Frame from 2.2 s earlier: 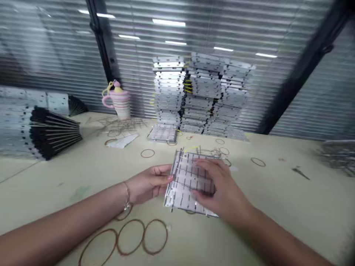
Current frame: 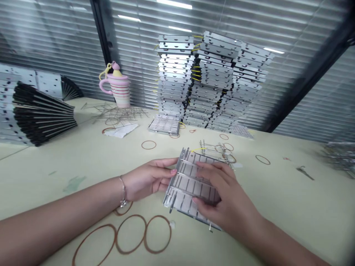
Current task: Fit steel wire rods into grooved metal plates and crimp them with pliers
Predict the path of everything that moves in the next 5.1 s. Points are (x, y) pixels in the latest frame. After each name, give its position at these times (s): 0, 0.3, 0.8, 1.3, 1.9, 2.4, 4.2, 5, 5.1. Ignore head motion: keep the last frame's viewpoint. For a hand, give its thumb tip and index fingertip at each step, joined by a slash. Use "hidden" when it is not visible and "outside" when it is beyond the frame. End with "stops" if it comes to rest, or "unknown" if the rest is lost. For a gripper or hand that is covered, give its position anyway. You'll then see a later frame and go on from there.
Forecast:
grooved metal plate: (194, 188) (192, 196) (172, 217) (167, 242) (155, 236) (152, 237) hidden (123, 253) (121, 253)
red-handled pliers: hidden hidden (213, 189) (206, 185) (211, 188) (204, 190) (209, 197) (197, 195) (199, 194)
steel wire rod frame: (190, 186) (188, 193) (168, 213) (164, 236) (154, 230) (157, 230) hidden (122, 244) (122, 244)
left hand: (181, 175)/(186, 163) (188, 176)/(192, 174) (180, 180)/(186, 186) (175, 195)/(187, 191) (166, 196)/(180, 195) (166, 195)/(178, 194) unknown
right hand: (201, 196)/(196, 178) (195, 202)/(191, 192) (233, 197)/(230, 188) (230, 202)/(227, 201) (225, 187)/(223, 188) (215, 188)/(208, 179) (221, 199)/(215, 195) (205, 182)/(196, 179) (206, 178)/(196, 177)

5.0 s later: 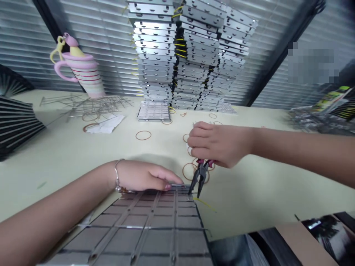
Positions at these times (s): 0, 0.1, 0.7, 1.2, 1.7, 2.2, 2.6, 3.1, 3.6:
grooved metal plate: (150, 231) (147, 232) (145, 234) (147, 226) (150, 228) (155, 225) (164, 188) hidden hidden
red-handled pliers: (202, 170) (204, 169) (192, 172) (193, 172) (191, 171) (203, 155) (207, 143) (199, 147) (199, 152)
steel wire rod frame: (146, 225) (146, 226) (144, 229) (148, 222) (151, 222) (157, 219) (163, 185) hidden hidden
left hand: (168, 188)/(181, 188) (168, 189)/(181, 189) (167, 192)/(182, 192) (167, 191)/(183, 192) (167, 190)/(182, 192) (169, 189)/(182, 191) (161, 167)/(173, 153) unknown
right hand: (207, 158)/(199, 158) (208, 154)/(198, 156) (198, 156)/(189, 159) (199, 157)/(192, 158) (188, 159)/(190, 155) (211, 147)/(209, 145) (212, 149)/(209, 146) (203, 154)/(202, 145) (201, 158)/(199, 150)

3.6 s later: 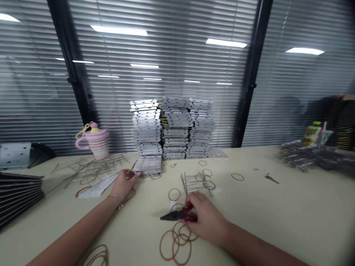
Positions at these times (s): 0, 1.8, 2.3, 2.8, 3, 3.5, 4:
grooved metal plate: hidden hidden hidden (109, 244) (147, 241) (176, 222) (175, 223)
red-handled pliers: (181, 215) (188, 225) (188, 225) (188, 225) (188, 225) hidden hidden
fanned stack of metal plates: (17, 196) hidden hidden (33, 219) stops
steel wire rod frame: hidden (196, 184) (195, 186) (199, 189) (206, 186) (174, 218) (172, 220)
right hand: (189, 221)/(186, 210) (199, 192)/(199, 174) (200, 193)/(198, 184) (200, 200)/(197, 181) (208, 194)/(206, 173) (176, 240)/(178, 202) (175, 239)/(177, 201)

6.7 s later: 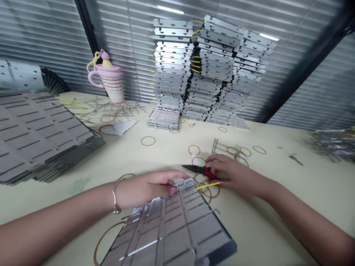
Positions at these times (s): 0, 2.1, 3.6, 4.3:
grooved metal plate: (169, 229) hidden (185, 229) (181, 226)
red-handled pliers: (205, 171) (205, 191) (220, 179) (208, 197)
steel wire rod frame: (164, 223) hidden (179, 226) (176, 224)
right hand: (214, 182)/(215, 181) (216, 183)/(213, 185) (228, 175)/(229, 178) (220, 188)/(220, 191)

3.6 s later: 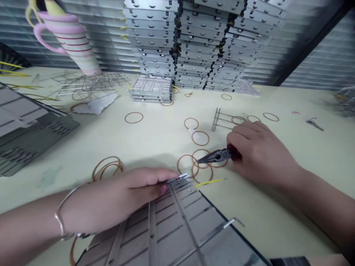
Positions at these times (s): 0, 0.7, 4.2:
grooved metal plate: (172, 231) (163, 231) (149, 78)
red-handled pliers: (222, 155) (207, 176) (205, 151)
steel wire rod frame: (164, 228) (155, 228) (149, 77)
left hand: (165, 187)/(184, 178) (167, 195)/(189, 186) (35, 86)/(57, 98)
right hand: (232, 150)/(233, 153) (222, 165)/(221, 169) (240, 111)/(250, 93)

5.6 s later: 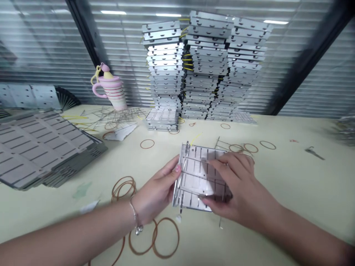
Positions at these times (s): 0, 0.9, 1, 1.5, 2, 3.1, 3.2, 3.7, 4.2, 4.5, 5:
grooved metal plate: (202, 179) (202, 187) (198, 196) (168, 220) (166, 229) (172, 241) (172, 242) (167, 241) (164, 242) (147, 247) (119, 258)
red-handled pliers: hidden hidden hidden (212, 175) (225, 179) (212, 184) (212, 183) (213, 185) (222, 182) (218, 187) (207, 204)
steel wire rod frame: (197, 177) (197, 182) (194, 189) (165, 214) (167, 222) (172, 233) (172, 234) (167, 235) (163, 238) (147, 243) (126, 248)
left hand: (186, 167)/(188, 155) (187, 169)/(185, 152) (188, 171)/(186, 154) (181, 183)/(193, 180) (180, 194)/(196, 196) (181, 194)/(192, 201) (180, 194)/(191, 202) (181, 194)/(194, 203) (178, 194)/(193, 200) (177, 202)/(193, 208) (167, 223)/(185, 239)
right hand: (206, 195)/(209, 166) (203, 198)/(204, 169) (199, 203)/(200, 175) (224, 192)/(227, 184) (238, 189)/(240, 194) (223, 181)/(218, 176) (223, 181)/(218, 176) (222, 182)/(222, 180) (234, 177)/(234, 178) (231, 182)/(228, 181) (215, 188)/(207, 188)

